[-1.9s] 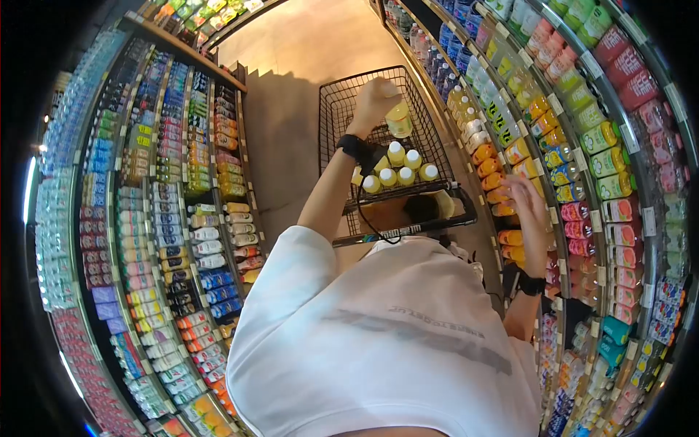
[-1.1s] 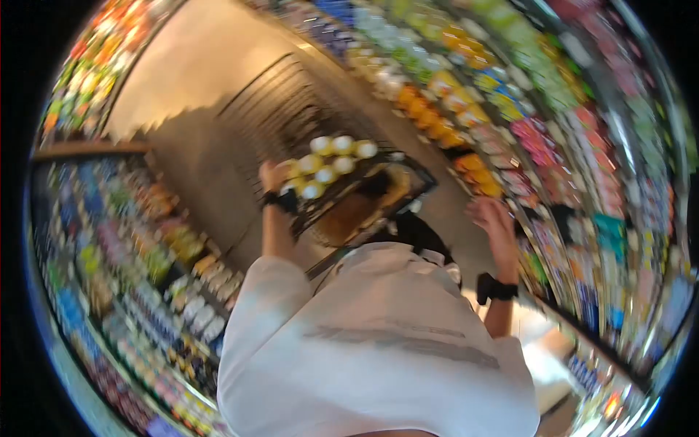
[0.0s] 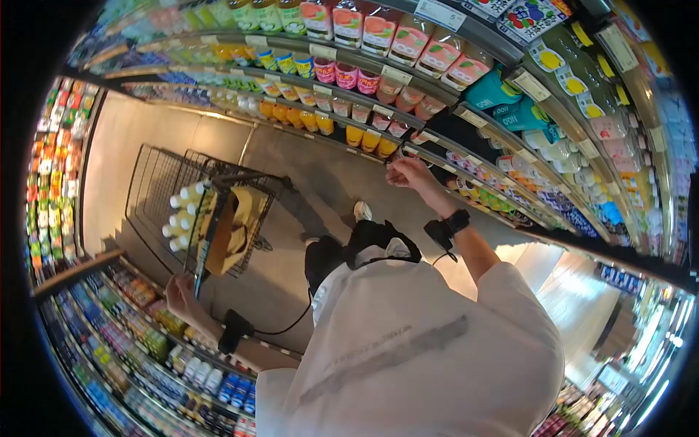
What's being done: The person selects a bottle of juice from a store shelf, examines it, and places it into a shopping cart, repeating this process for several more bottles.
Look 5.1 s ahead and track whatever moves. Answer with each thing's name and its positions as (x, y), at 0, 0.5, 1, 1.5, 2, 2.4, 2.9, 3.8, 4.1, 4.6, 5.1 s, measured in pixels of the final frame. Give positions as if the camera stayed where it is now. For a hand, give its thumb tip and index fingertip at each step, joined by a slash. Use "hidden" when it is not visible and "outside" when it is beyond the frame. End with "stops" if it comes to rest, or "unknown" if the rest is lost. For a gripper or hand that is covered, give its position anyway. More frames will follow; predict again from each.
pale yellow juice bottle with white cap: hidden hidden hidden (484, 94) (481, 85) (483, 87) (458, 120) (392, 388) (358, 424) (202, 345) (117, 294)
left hand: (174, 279)/(178, 274) (261, 348)/(263, 344) (335, 342)/(334, 336) (360, 312)/(359, 307) (364, 307)/(363, 302) (363, 311)/(361, 307) (342, 347)/(336, 342) (358, 420)/(342, 406) (332, 436)/(298, 415) (167, 362)/(144, 338) (77, 290)/(78, 246)
right hand: (396, 163)/(391, 170) (397, 185)/(397, 188) (451, 129)/(452, 127) (472, 97)/(472, 99) (468, 92)/(468, 95) (479, 88)/(480, 93) (451, 129)/(458, 117) (401, 403)/(370, 377) (369, 426)/(355, 419) (241, 351)/(214, 326) (130, 276)/(146, 308)

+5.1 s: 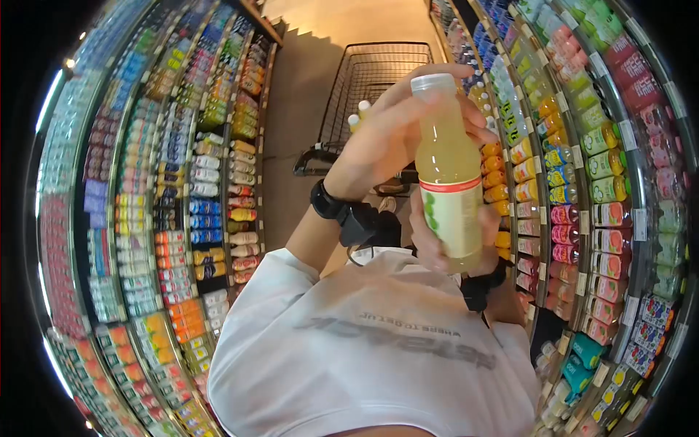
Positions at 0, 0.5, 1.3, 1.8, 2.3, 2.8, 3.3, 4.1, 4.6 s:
pale yellow juice bottle with white cap: (448, 175) (439, 103) (466, 107) (473, 105) (482, 108) (492, 100) (432, 77) (421, 120) (448, 125)
left hand: (437, 87)/(468, 74) outside outside (472, 7)/(488, 4) (472, 2)/outside (470, 14)/(484, 1) (434, 60)/(426, 49) (427, 113)/(428, 104) (400, 78)/(401, 72)
right hand: (489, 208)/(418, 205) (411, 95)/(391, 98) (474, 122)/(403, 108) (432, 118)/(456, 100) (427, 121)/(481, 98) (445, 106)/(495, 89) (477, 153)/(484, 149) (468, 257)/(472, 254) (511, 300)/(509, 296)

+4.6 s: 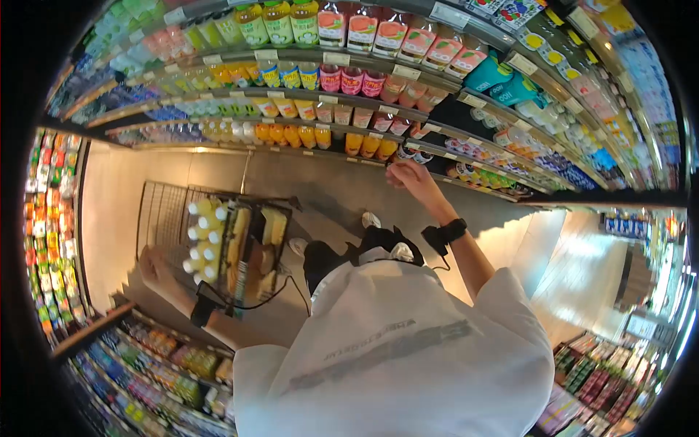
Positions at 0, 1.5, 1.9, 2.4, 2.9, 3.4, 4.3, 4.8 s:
pale yellow juice bottle with white cap: hidden hidden (446, 93) (455, 130) (448, 262) (416, 337) (190, 257) (134, 283)
left hand: (151, 253)/(148, 247) (408, 283)/(408, 281) (415, 280)/(411, 279) (417, 320)/(410, 317) (451, 366)/(432, 354) (422, 422)/(401, 389) (98, 333)/(89, 251) (82, 350)/(67, 309)
right hand: (395, 169)/(391, 168) (447, 77)/(450, 75) (442, 94)/(448, 86) (459, 133)/(459, 120) (490, 304)/(463, 294) (466, 367)/(429, 379) (237, 315)/(183, 255) (165, 335)/(129, 287)

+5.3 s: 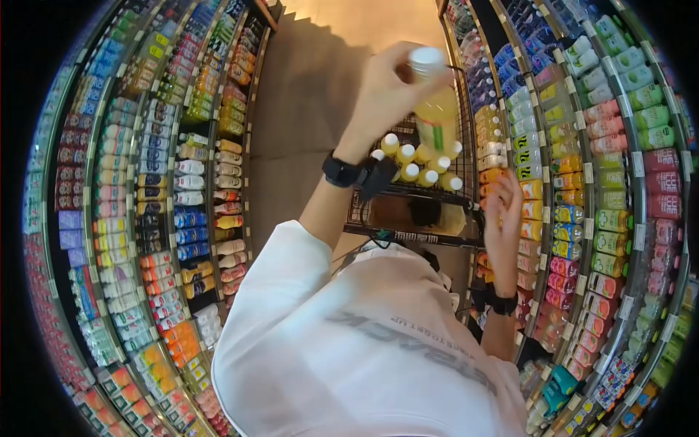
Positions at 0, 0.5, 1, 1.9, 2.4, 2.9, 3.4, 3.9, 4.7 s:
pale yellow juice bottle with white cap: (435, 107) (371, 135) (367, 147) stops
pale yellow juice bottle with white cap: hidden hidden hidden hidden hidden hidden hidden (547, 343) (517, 370)
left hand: (445, 75)/(434, 56) (371, 121)/(367, 115) (364, 140)/(363, 138) (439, 333)/(438, 325) (374, 319)/(375, 316) (382, 336)/(381, 333) (381, 337)/(379, 336) (375, 339)/(373, 335) (431, 364)/(434, 357)
right hand: (490, 192)/(509, 171) (512, 252)/(509, 246) (500, 286)/(502, 281) (474, 377)/(474, 371) (511, 365)/(511, 362) (545, 343)/(546, 343) (558, 338)/(557, 340) (546, 342)/(545, 346) (509, 372)/(530, 367)

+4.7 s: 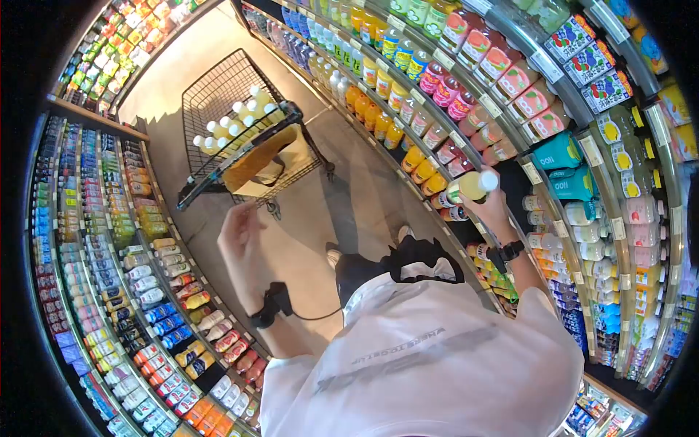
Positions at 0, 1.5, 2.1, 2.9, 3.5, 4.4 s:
pale yellow juice bottle with white cap: (470, 187) (209, 30) (168, 18) (159, 29) (146, 36) (152, 39)
left hand: (255, 216)/(254, 207) (194, 4)/(190, 5) (147, 4)/outside (127, 18)/(144, 2) (121, 23)/(132, 10) (125, 30)/(132, 16)
right hand: (463, 196)/(481, 168) (248, 74)/(255, 39) (215, 46)/(216, 0) (210, 51)/(218, 39) (205, 56)/(196, 18) (201, 62)/(207, 18)

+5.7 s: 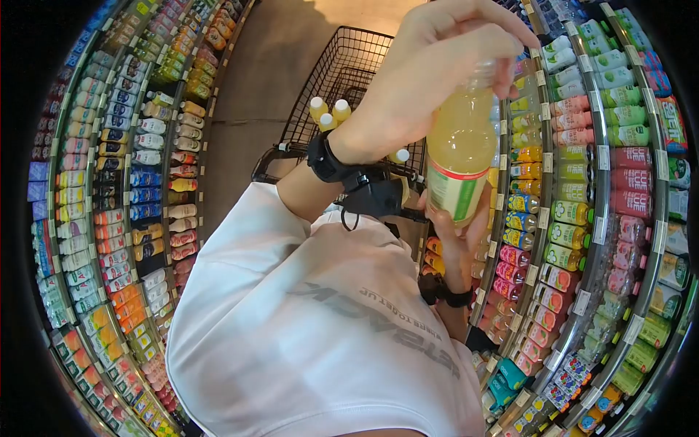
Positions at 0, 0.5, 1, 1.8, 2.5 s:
pale yellow juice bottle with white cap: (461, 147) (443, 101) (377, 87) (364, 105) (364, 105)
left hand: (518, 51)/(530, 46) (450, 61)/(441, 57) (382, 78)/(379, 72) (379, 64)/(381, 67) (358, 246)/(365, 232)
right hand: (445, 211)/(462, 168) (477, 154)/(448, 143) (477, 220)/(464, 210) (469, 267)/(460, 254) (465, 326)/(458, 321)

